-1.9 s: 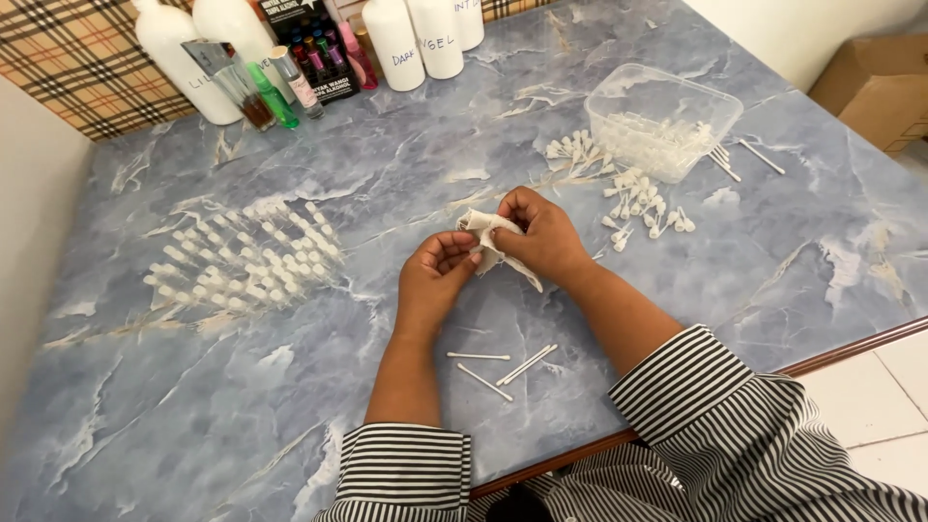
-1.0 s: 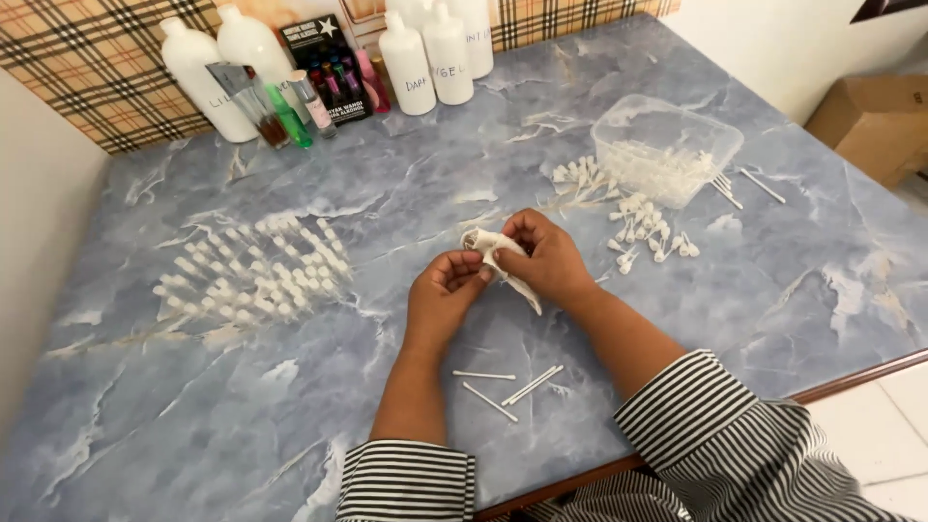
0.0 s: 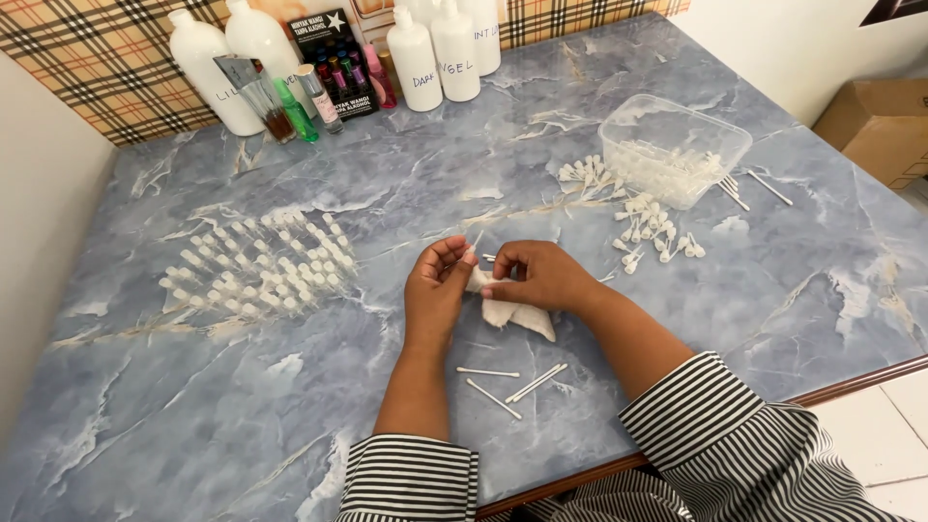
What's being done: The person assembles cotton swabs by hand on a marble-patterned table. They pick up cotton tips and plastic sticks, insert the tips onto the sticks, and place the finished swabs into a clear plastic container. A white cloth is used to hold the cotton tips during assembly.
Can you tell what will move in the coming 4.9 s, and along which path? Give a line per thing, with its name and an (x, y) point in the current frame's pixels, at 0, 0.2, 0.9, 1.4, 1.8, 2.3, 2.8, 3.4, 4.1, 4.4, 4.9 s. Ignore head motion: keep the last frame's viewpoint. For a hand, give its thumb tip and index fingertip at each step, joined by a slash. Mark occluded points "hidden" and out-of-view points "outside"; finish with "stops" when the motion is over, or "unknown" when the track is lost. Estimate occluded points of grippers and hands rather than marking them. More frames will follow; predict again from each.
small clear vial with white cap: (476, 244) (483, 250) (493, 247) (469, 222) (477, 219) (480, 226) (472, 232) (468, 226) (472, 212) (477, 206) (470, 204)
left hand: (469, 256)/(460, 239) (479, 259)/(468, 242) (471, 259)/(461, 237) (464, 247)/(447, 219) (467, 248)/(460, 225) (475, 245)/(472, 229) (475, 240)/(472, 225) (470, 233)/(469, 217) (464, 223)/(456, 205) (476, 225)/(470, 206) (469, 220)/(464, 204)
right hand: (488, 291)/(496, 277) (487, 269)/(491, 256) (503, 241)/(498, 239) (484, 224)/(481, 219) (491, 218)/(490, 205) (485, 230)/(482, 224) (476, 229)/(478, 223) (470, 224)/(474, 220) (487, 206)/(488, 198) (482, 205)/(486, 193) (474, 215)/(478, 202)

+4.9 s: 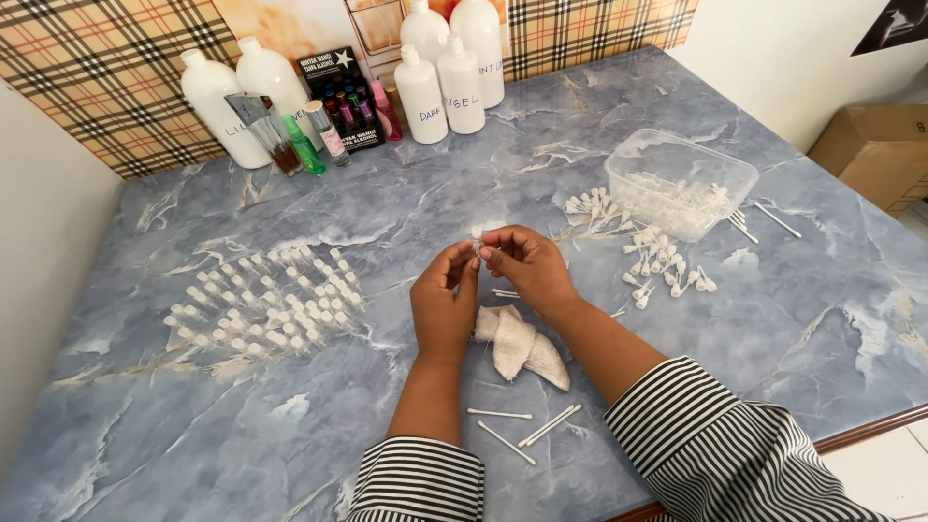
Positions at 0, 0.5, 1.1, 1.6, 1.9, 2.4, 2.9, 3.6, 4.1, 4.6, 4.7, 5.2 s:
small clear vial with white cap: (477, 242) (480, 244) (476, 242) (480, 254) (458, 252) (352, 300) (348, 315) (352, 315) (355, 317) hidden hidden hidden
left hand: (477, 259)/(470, 243) (481, 261)/(469, 245) (475, 262)/(469, 235) (479, 263)/(473, 249) (453, 267)/(454, 247) (345, 316)/(342, 291) (332, 319)/(343, 306) (336, 321)/(344, 308) (331, 321)/(342, 308) (407, 297)/(410, 280) (450, 295)/(446, 271) (508, 302)/(504, 301)
right hand: (481, 252)/(484, 239) (480, 253)/(483, 243) (484, 251)/(484, 236) (477, 262)/(479, 246) (460, 258)/(461, 248) (366, 307)/(362, 297) (359, 321)/(357, 311) (361, 321)/(361, 313) (362, 326)/(363, 310) (424, 247)/(419, 235) (454, 232)/(451, 220) (494, 278)/(491, 268)

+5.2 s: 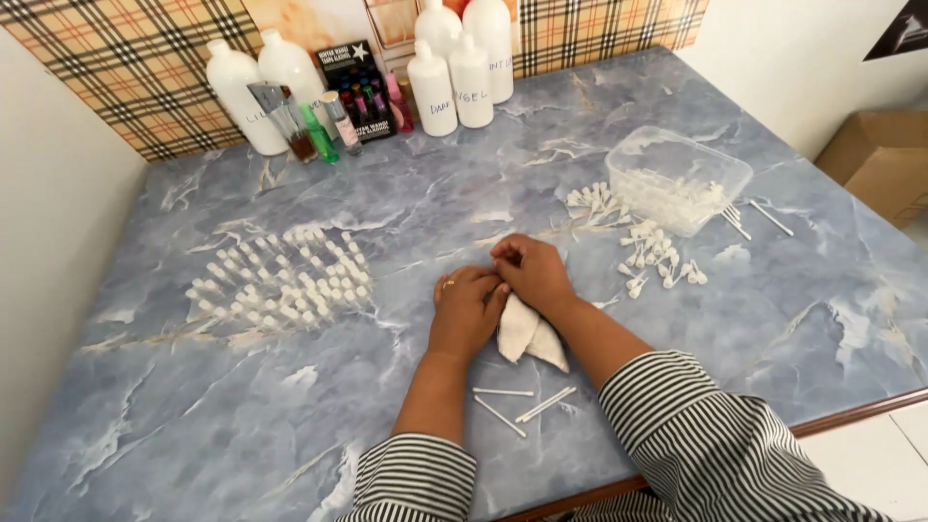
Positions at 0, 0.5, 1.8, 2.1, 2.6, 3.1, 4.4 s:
small clear uncapped vial: hidden hidden hidden hidden hidden (607, 154) (475, 252)
left hand: (508, 285)/(505, 285) (506, 291)/(505, 294) (617, 159)/(619, 166) (619, 163)/(631, 160) (638, 140)/(641, 131) (601, 161)/(605, 143) (474, 264)/(468, 249)
right hand: (497, 263)/(494, 254) (494, 267)/(491, 260) (644, 185)/(635, 175) (636, 187)/(629, 180) (640, 162)/(642, 157) (618, 159)/(616, 151) (484, 263)/(481, 246)

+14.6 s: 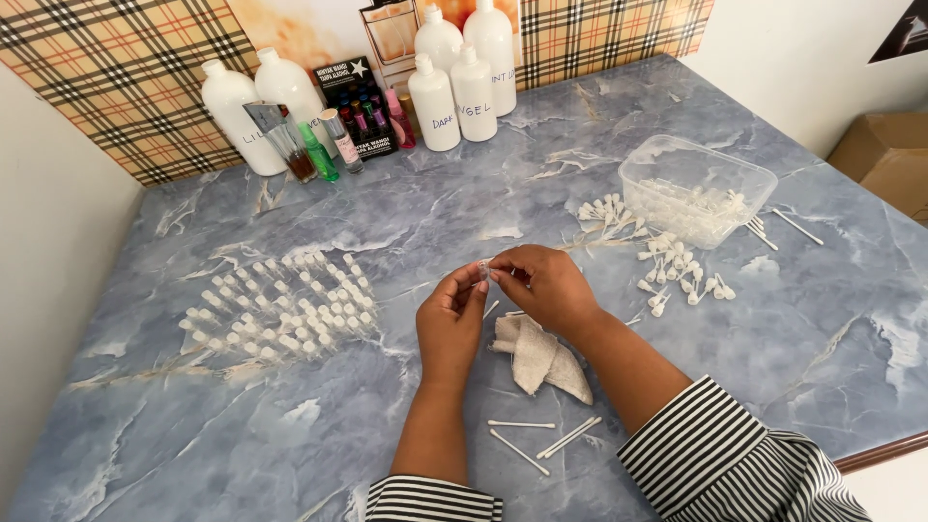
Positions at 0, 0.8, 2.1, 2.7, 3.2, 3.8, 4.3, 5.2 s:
right hand: (495, 274)/(490, 265) (496, 277)/(489, 272) (498, 278)/(493, 273) (496, 286)/(491, 279) (495, 312)/(491, 301) (500, 301)/(498, 288) (490, 282)/(488, 270) (493, 282)/(488, 272)

